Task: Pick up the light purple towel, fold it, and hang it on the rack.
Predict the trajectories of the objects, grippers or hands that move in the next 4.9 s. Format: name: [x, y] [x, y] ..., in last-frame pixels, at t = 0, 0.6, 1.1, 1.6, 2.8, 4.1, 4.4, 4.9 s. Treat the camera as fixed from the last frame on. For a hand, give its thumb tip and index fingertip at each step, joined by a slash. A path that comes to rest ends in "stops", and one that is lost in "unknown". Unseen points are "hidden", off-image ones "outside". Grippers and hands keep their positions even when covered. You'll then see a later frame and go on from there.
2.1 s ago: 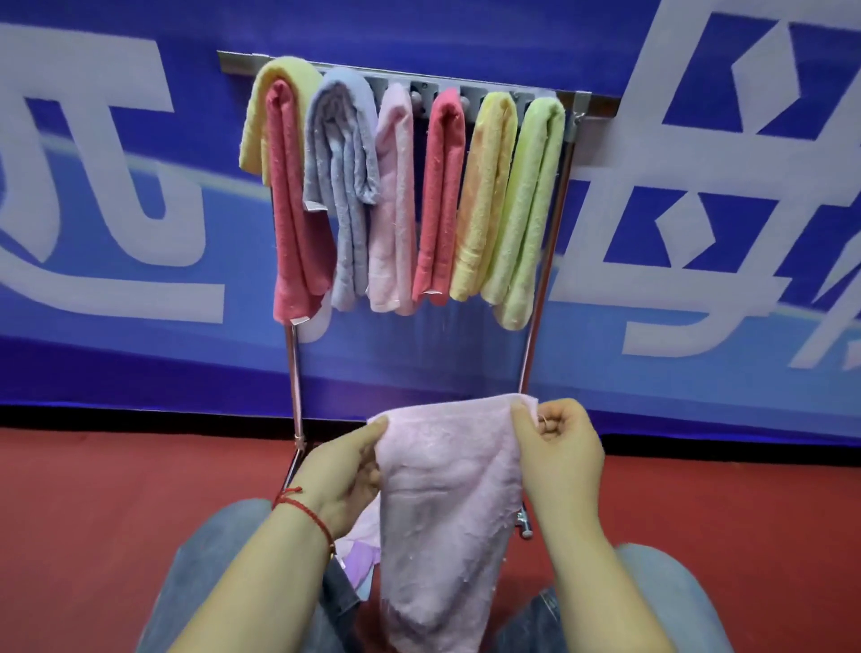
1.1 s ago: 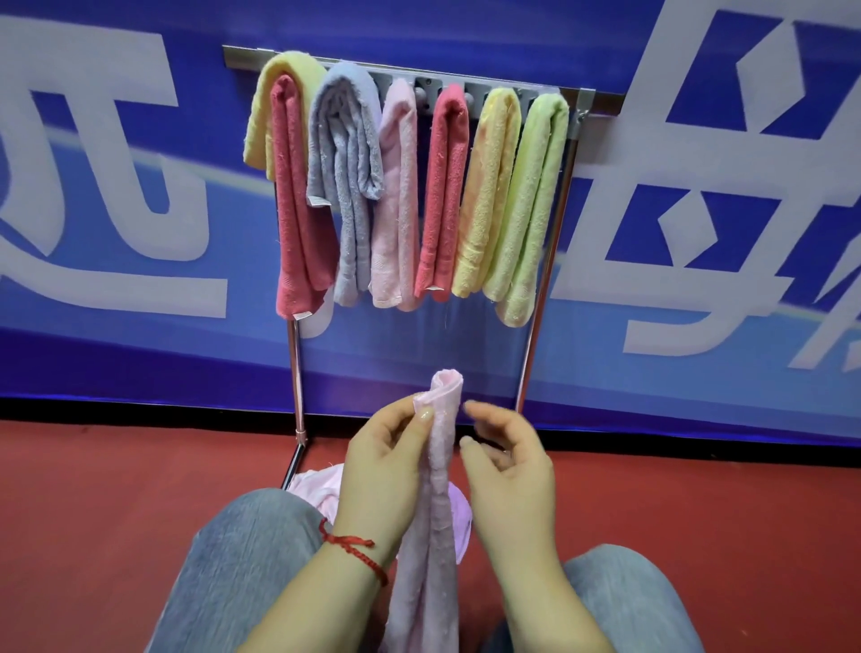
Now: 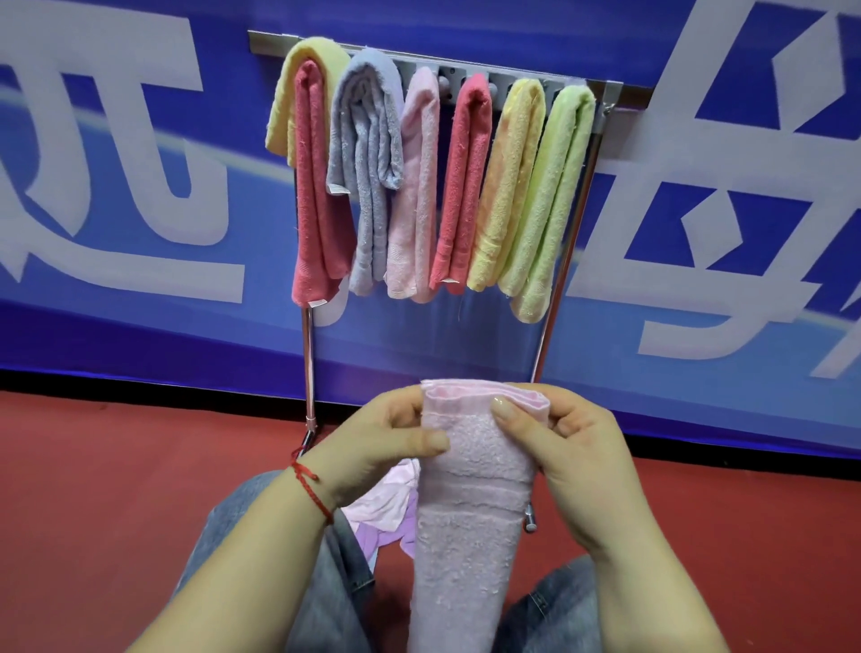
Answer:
light purple towel: [468, 518] [457, 502] [449, 482] [490, 474] [450, 444] [406, 438] [376, 457] [459, 445]
left hand: [475, 450]/[492, 401] [463, 375]/[477, 402] [442, 311]/[465, 328] [472, 423]/[494, 466] [439, 353]/[459, 364] [420, 300]/[436, 292] [356, 322]/[362, 310] [405, 401]/[430, 454]
right hand: [497, 410]/[482, 397] [489, 440]/[436, 422] [453, 485]/[429, 467] [550, 350]/[507, 332] [472, 378]/[452, 367] [431, 491]/[387, 468] [397, 499]/[373, 479] [454, 407]/[440, 409]

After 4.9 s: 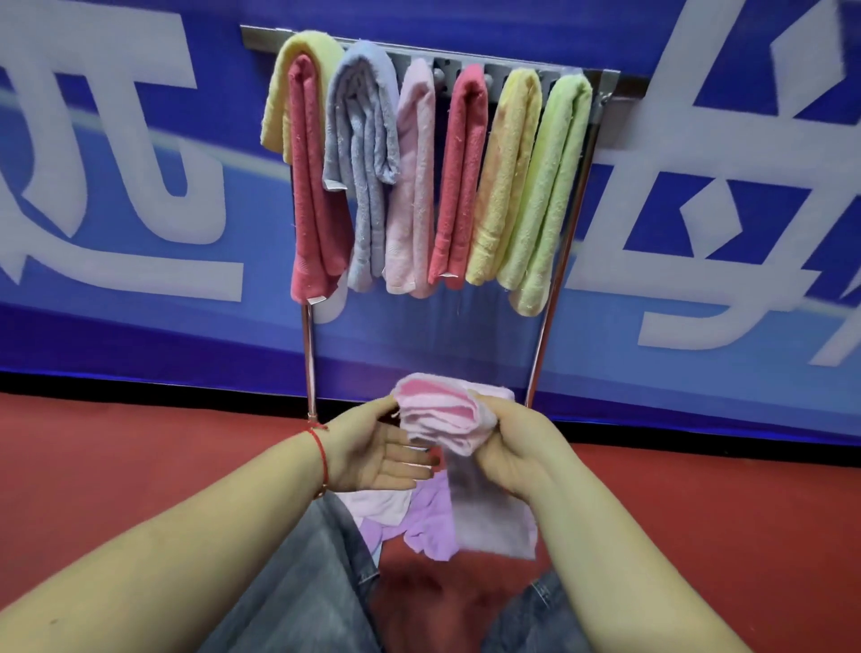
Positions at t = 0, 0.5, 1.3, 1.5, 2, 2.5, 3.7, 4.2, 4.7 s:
light purple towel: [460, 438] [483, 415] [467, 440] [482, 399] [511, 272] [478, 115] [440, 62] [422, 14] outside
left hand: [406, 395]/[432, 447] [467, 402]/[480, 421] [471, 358]/[477, 356] [457, 327]/[418, 291] [452, 270]/[450, 271] [395, 122]/[385, 145] [347, 103]/[382, 68] unknown
right hand: [455, 400]/[440, 402] [481, 416]/[480, 414] [438, 451]/[478, 421] [480, 429]/[486, 423] [537, 263]/[541, 269] [498, 105]/[499, 111] [473, 59]/[458, 51] [444, 27]/[433, 6] [443, 35]/[433, 14]

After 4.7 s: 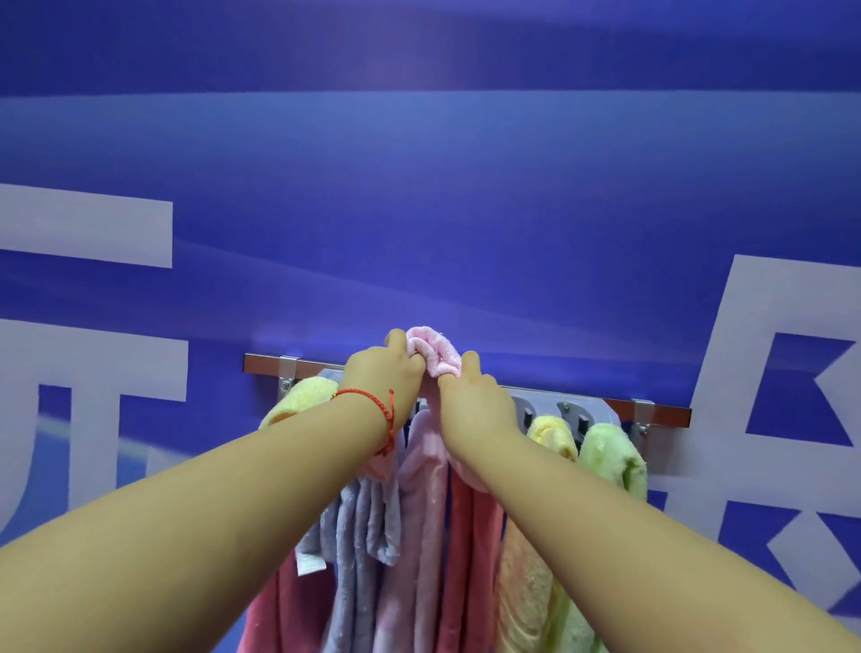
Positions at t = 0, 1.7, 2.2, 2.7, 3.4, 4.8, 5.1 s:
light purple towel: [430, 361] [431, 409] [428, 434] [426, 436] [433, 437] stops
right hand: [459, 408]/[447, 380] [442, 446]/[440, 426] [422, 523]/[415, 488] [414, 569]/[399, 563] [421, 499]/[466, 465] [426, 484]/[446, 486] [450, 482]/[468, 471]

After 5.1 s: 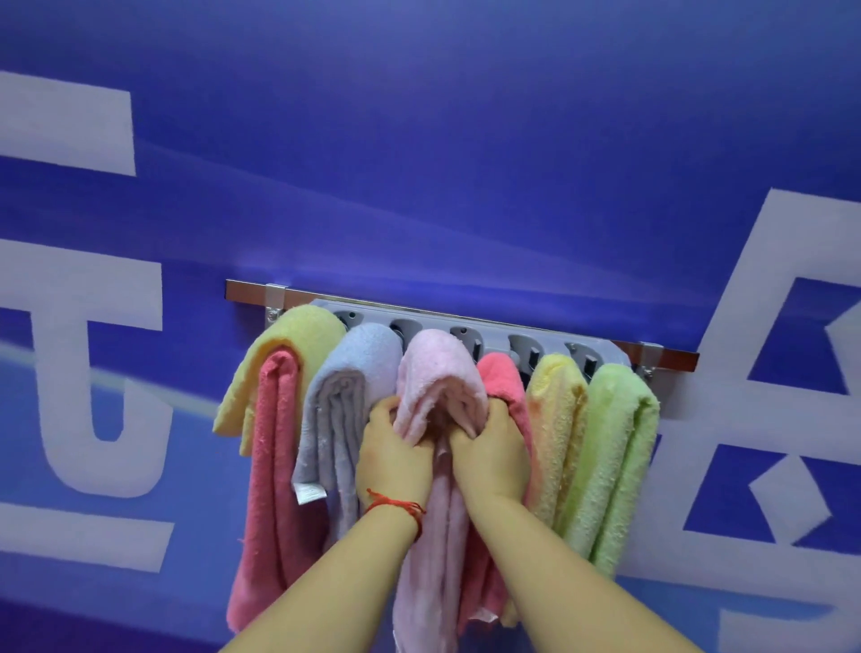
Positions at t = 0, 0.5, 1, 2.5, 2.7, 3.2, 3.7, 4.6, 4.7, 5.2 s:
light purple towel: [439, 377] [438, 379] [432, 386] [435, 362] [435, 368] [394, 442] [394, 442] [394, 442] [394, 442] hidden
left hand: [426, 419]/[408, 402] [402, 459]/[416, 430] [432, 442]/[430, 441] [429, 402]/[417, 356] [434, 433]/[428, 404] outside/[413, 648] outside [401, 579]/[416, 573] [399, 586]/[420, 584] outside
right hand: [455, 417]/[472, 407] [451, 422]/[468, 401] [437, 451]/[456, 415] [451, 388]/[457, 336] [440, 423]/[458, 389] outside/[446, 640] outside [405, 590]/[430, 539] [403, 601]/[422, 552] outside

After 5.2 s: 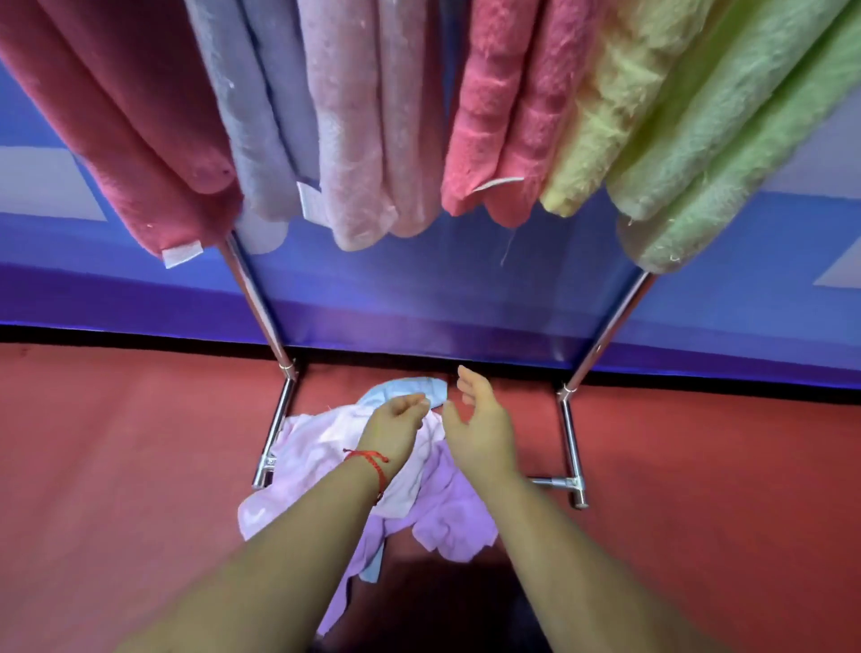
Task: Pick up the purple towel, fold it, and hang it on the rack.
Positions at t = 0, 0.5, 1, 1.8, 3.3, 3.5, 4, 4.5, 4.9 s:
purple towel: [444, 509] [444, 509] [452, 489] [451, 481] outside outside outside outside outside
left hand: [426, 401]/[438, 403] [421, 511]/[412, 504] [446, 537]/[436, 529] [443, 498]/[450, 514] outside [336, 588]/[321, 610] [493, 652]/[488, 637] [502, 634]/[485, 627] [502, 637]/[465, 622]
right hand: [448, 405]/[457, 368] [482, 497]/[491, 476] [475, 504]/[497, 487] [442, 499]/[439, 518] outside outside [499, 630]/[499, 629] [483, 618]/[509, 647] [467, 618]/outside

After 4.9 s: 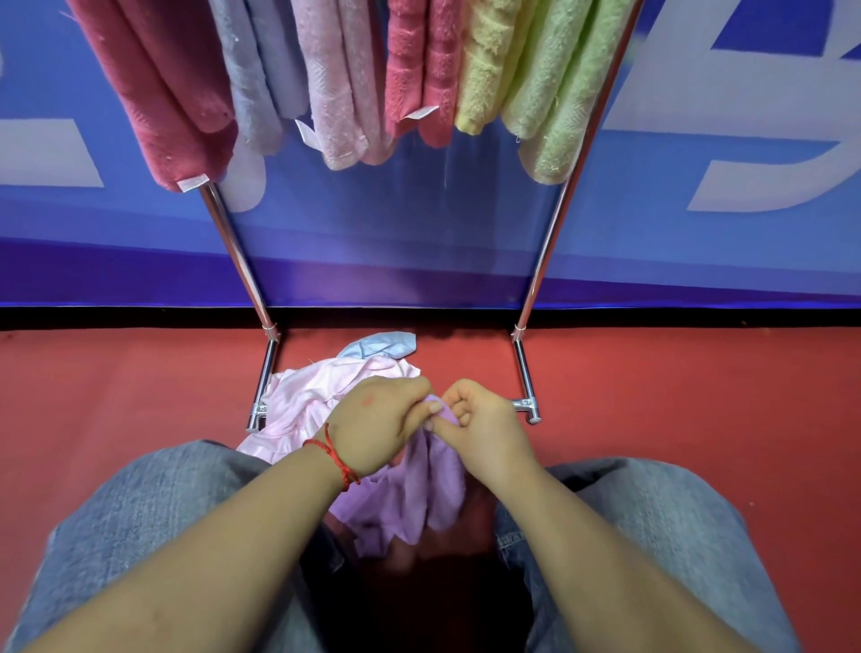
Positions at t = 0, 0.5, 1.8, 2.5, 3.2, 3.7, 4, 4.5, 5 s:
purple towel: [410, 489] [379, 428] [387, 465] [397, 454] [380, 420] [379, 417] [383, 414] [398, 426] [450, 445]
left hand: [441, 395]/[421, 411] [265, 320]/[275, 338] [435, 376]/[442, 370] [416, 363]/[408, 377] [339, 331]/[337, 345] [333, 329]/[334, 336] [334, 321]/[335, 329] [320, 310]/[336, 312] [235, 58]/[279, 61]
right hand: [424, 415]/[448, 421] [464, 403]/[487, 423] [449, 366]/[439, 364] [415, 412]/[422, 396] [449, 390]/[477, 412] [456, 387]/[474, 398] [463, 381]/[466, 361] [463, 373]/[470, 358] [625, 171]/[651, 126]

